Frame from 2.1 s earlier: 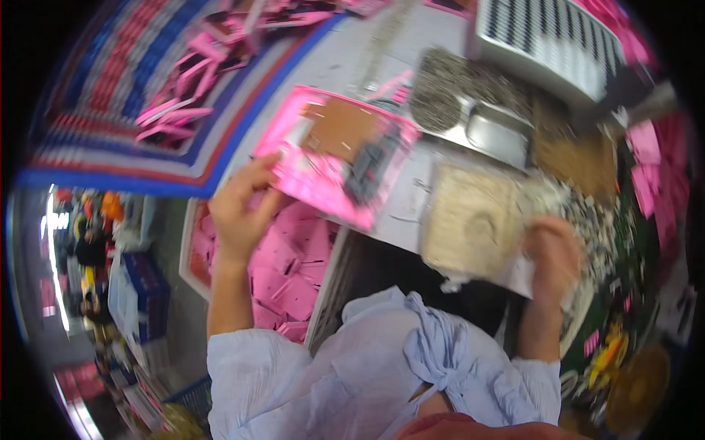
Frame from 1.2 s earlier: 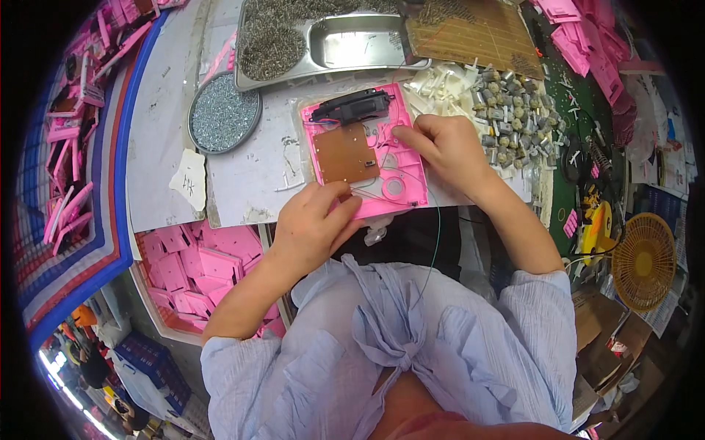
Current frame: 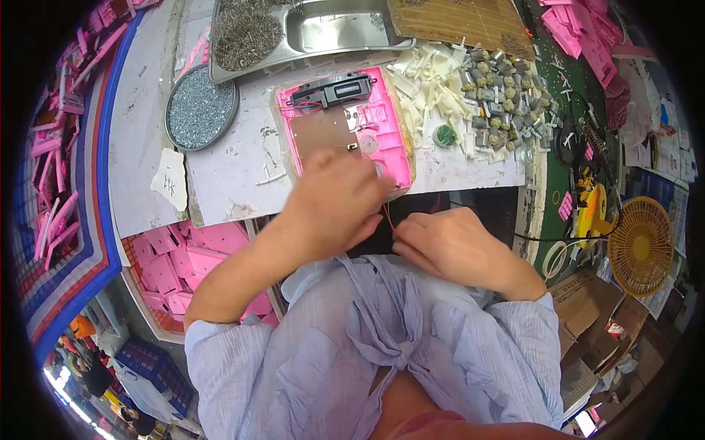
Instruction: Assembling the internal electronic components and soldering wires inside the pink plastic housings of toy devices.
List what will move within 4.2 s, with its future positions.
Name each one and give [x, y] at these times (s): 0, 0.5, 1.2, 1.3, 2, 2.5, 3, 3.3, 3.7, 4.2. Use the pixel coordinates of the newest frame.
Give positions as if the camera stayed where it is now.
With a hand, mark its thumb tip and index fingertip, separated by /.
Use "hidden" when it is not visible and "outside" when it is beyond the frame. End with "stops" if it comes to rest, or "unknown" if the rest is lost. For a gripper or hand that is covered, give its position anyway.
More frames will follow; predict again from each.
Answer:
left hand: [373, 207]/[379, 180] [315, 222]/[306, 228] [319, 222]/[315, 211] [319, 221]/[315, 210] [322, 218]/[318, 205] [323, 216]/[320, 203] [319, 219]/[316, 207] [316, 220]/[310, 211] [313, 223]/[312, 210] [314, 227]/[313, 213]
right hand: [402, 252]/[408, 237] [335, 209]/[328, 185] [435, 28]/[440, 20] outside unknown

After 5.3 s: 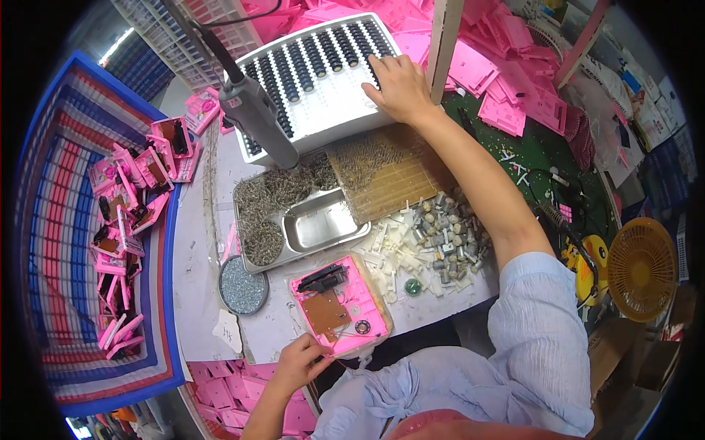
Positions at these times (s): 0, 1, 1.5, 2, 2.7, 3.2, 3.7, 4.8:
white plastic button piece: hidden hidden hidden hidden [341, 312] [407, 321] [389, 300] [367, 307]
left hand: [332, 361]/[329, 352] [336, 360]/[331, 352] [305, 258]/[302, 253] [328, 246]/[327, 241] [337, 318]/[349, 312] [355, 290]/[346, 291] [351, 290]/[343, 292] [339, 304]/[338, 301]
right hand: [364, 84]/[374, 63] [383, 250]/[377, 245] [377, 235]/[374, 224] [390, 261]/[379, 246] [363, 321]/[345, 308] [412, 332]/[402, 312] [402, 305]/[396, 290] [383, 308]/[370, 297]

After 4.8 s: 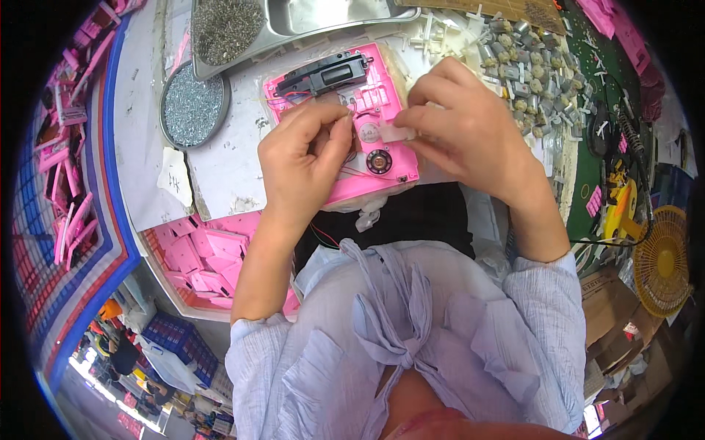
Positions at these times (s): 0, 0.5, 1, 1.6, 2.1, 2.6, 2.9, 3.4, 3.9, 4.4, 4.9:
white plastic button piece: [397, 133] [378, 133] stops
small silver motor: hidden hidden [509, 114] [503, 106] [482, 94] [496, 112] [495, 116] [503, 118] [510, 125] [471, 118] [404, 152]
left hand: [344, 122]/[343, 117] [357, 165]/[355, 142] [351, 165]/[362, 137] [454, 115]/[452, 95] [464, 82]/[457, 85] outside outside outside outside [388, 162]/[396, 150] [384, 178]/[376, 149]
right hand: [419, 140]/[405, 117] [398, 138]/[390, 121] [497, 111]/[498, 100] [500, 112]/[510, 100] [482, 112]/[481, 67] [487, 131]/[492, 89] [489, 135]/[492, 94] [494, 137]/[500, 95] [503, 144]/[510, 108] [474, 124]/[468, 97] [407, 174]/[394, 133]

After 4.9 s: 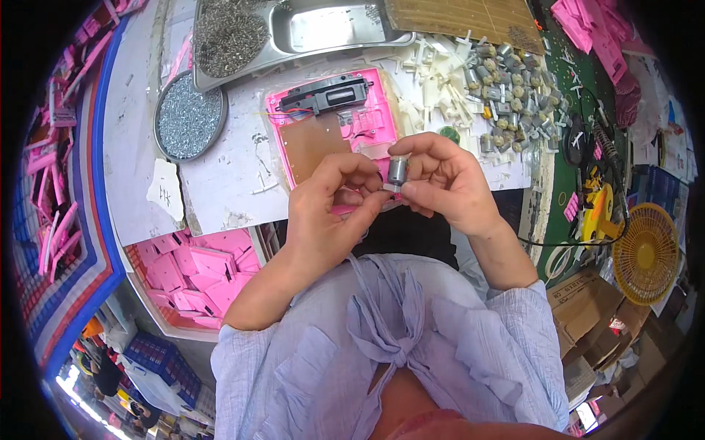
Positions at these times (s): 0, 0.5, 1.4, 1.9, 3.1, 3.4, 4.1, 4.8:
small silver motor: [398, 169] [391, 181] [405, 159] [413, 148] [372, 119] stops
left hand: [379, 193]/[372, 166] [369, 193]/[366, 179] [360, 192]/[354, 180] [357, 167]/[361, 155] [315, 158]/[310, 153] [305, 156]/[306, 144] [321, 161]/[311, 145] [322, 136]/[317, 132]
right hand: [401, 190]/[389, 151] [398, 192]/[392, 165] [395, 203]/[384, 192] [419, 161]/[422, 140] [391, 123]/[380, 103] [332, 130]/[312, 120] [361, 129]/[363, 119] [341, 119]/[336, 109]

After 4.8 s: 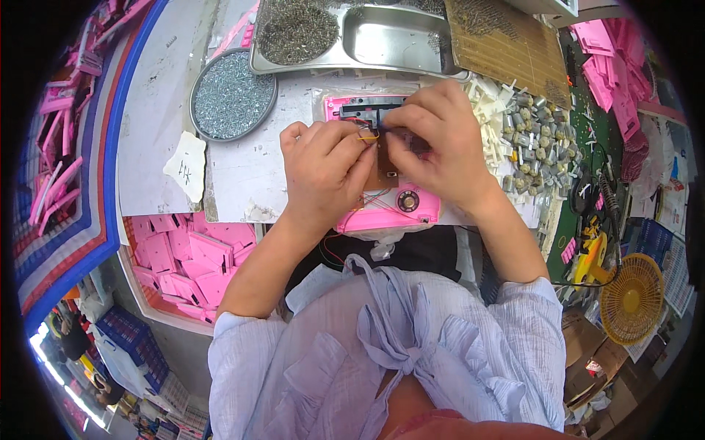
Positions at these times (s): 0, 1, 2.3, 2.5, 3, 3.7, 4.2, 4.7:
black soldering iron: hidden hidden [556, 235] [538, 205] [525, 201] [533, 208] [537, 200] [522, 195]
left hand: [370, 149]/[367, 144] [400, 139]/[405, 126] [403, 156]/[403, 149] [403, 155]/[404, 148] [404, 156]/[405, 148] [405, 155]/[405, 147] [409, 148]/[409, 140] [408, 148]/[413, 139]
right hand: [395, 138]/[394, 127] [417, 138]/[423, 131] [581, 265]/[569, 240] [482, 224]/[495, 199] [469, 217]/[485, 198] [473, 219]/[491, 205] [477, 213]/[495, 197] [466, 204]/[484, 189]

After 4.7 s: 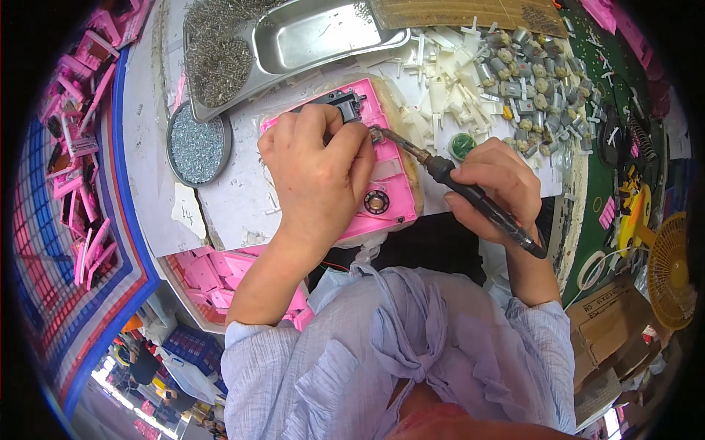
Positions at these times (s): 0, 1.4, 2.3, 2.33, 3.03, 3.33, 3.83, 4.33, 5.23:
black soldering iron: [465, 189] [491, 190] [353, 105] [345, 104] [327, 98] [326, 98] [374, 144] [447, 161] [419, 195]
left hand: [363, 142]/[361, 133] [365, 152]/[357, 128] [311, 136]/[309, 126] [311, 137]/[309, 128] [320, 143]/[322, 138] [316, 142]/[319, 139] [326, 147]/[316, 143] [324, 147]/[313, 143] [325, 137]/[312, 138]
right hand: [447, 190]/[457, 170] [476, 196]/[494, 178] [329, 138]/[303, 76] [323, 136]/[292, 77] [313, 132]/[280, 82] [315, 131]/[280, 83] [362, 173]/[346, 141] [427, 175]/[430, 152] [407, 185]/[394, 176]

